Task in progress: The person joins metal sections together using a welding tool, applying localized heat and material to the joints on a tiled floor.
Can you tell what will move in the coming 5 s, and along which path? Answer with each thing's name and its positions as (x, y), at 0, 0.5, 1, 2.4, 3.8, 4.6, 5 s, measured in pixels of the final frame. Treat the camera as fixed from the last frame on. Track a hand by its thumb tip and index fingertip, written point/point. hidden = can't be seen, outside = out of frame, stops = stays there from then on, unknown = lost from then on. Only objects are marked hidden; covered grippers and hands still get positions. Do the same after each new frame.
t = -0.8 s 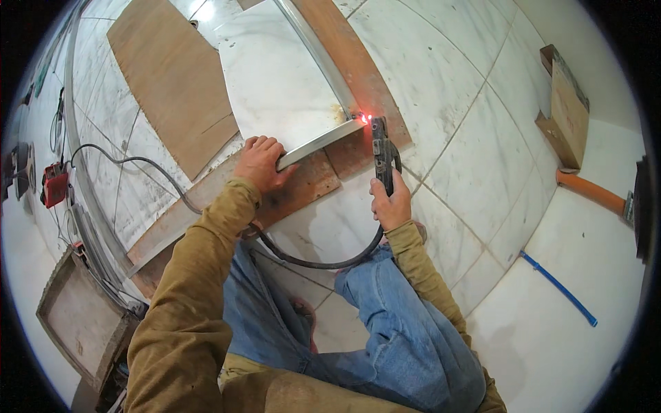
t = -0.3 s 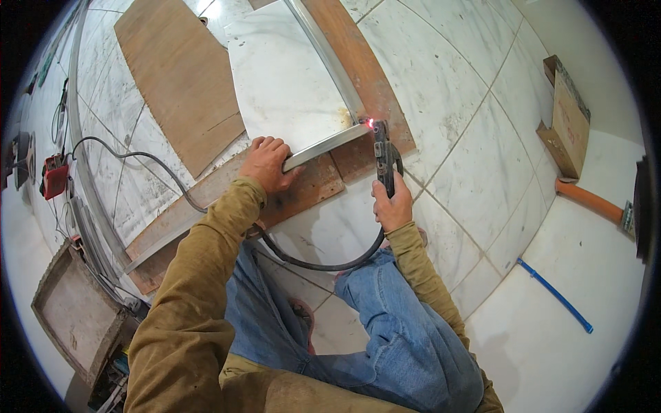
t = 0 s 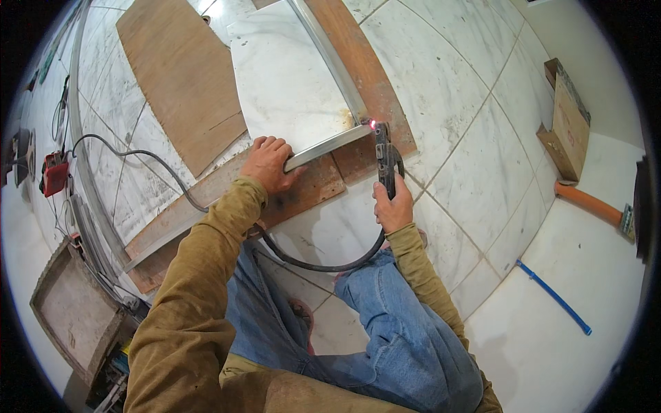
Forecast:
right hand: (376, 185)/(380, 180) (384, 182)/(386, 174) (380, 182)/(381, 184) (377, 183)/(379, 186) (402, 182)/(396, 174) (380, 181)/(381, 183) (381, 182)/(380, 180)

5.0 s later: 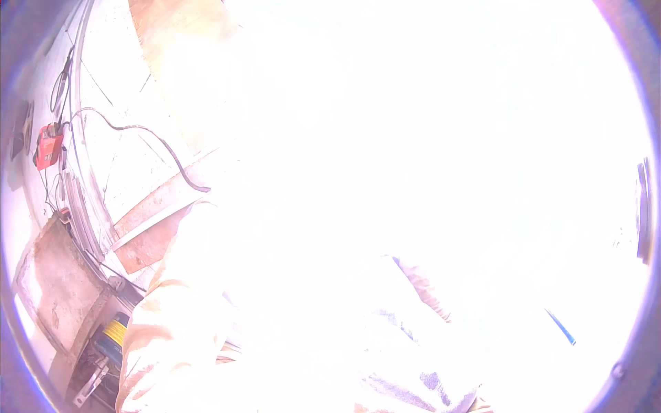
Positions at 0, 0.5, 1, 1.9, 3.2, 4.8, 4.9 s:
black welding electrode holder with cable: (393, 152) (394, 154) (392, 158) (395, 156) (391, 164) (443, 177) (461, 168)
right hand: (383, 175)/(382, 174) (384, 175)/(384, 178) (384, 177)/(383, 171) (384, 180)/(383, 177) (381, 182)/(380, 177) (410, 196)/(426, 174) (422, 197)/(435, 165)

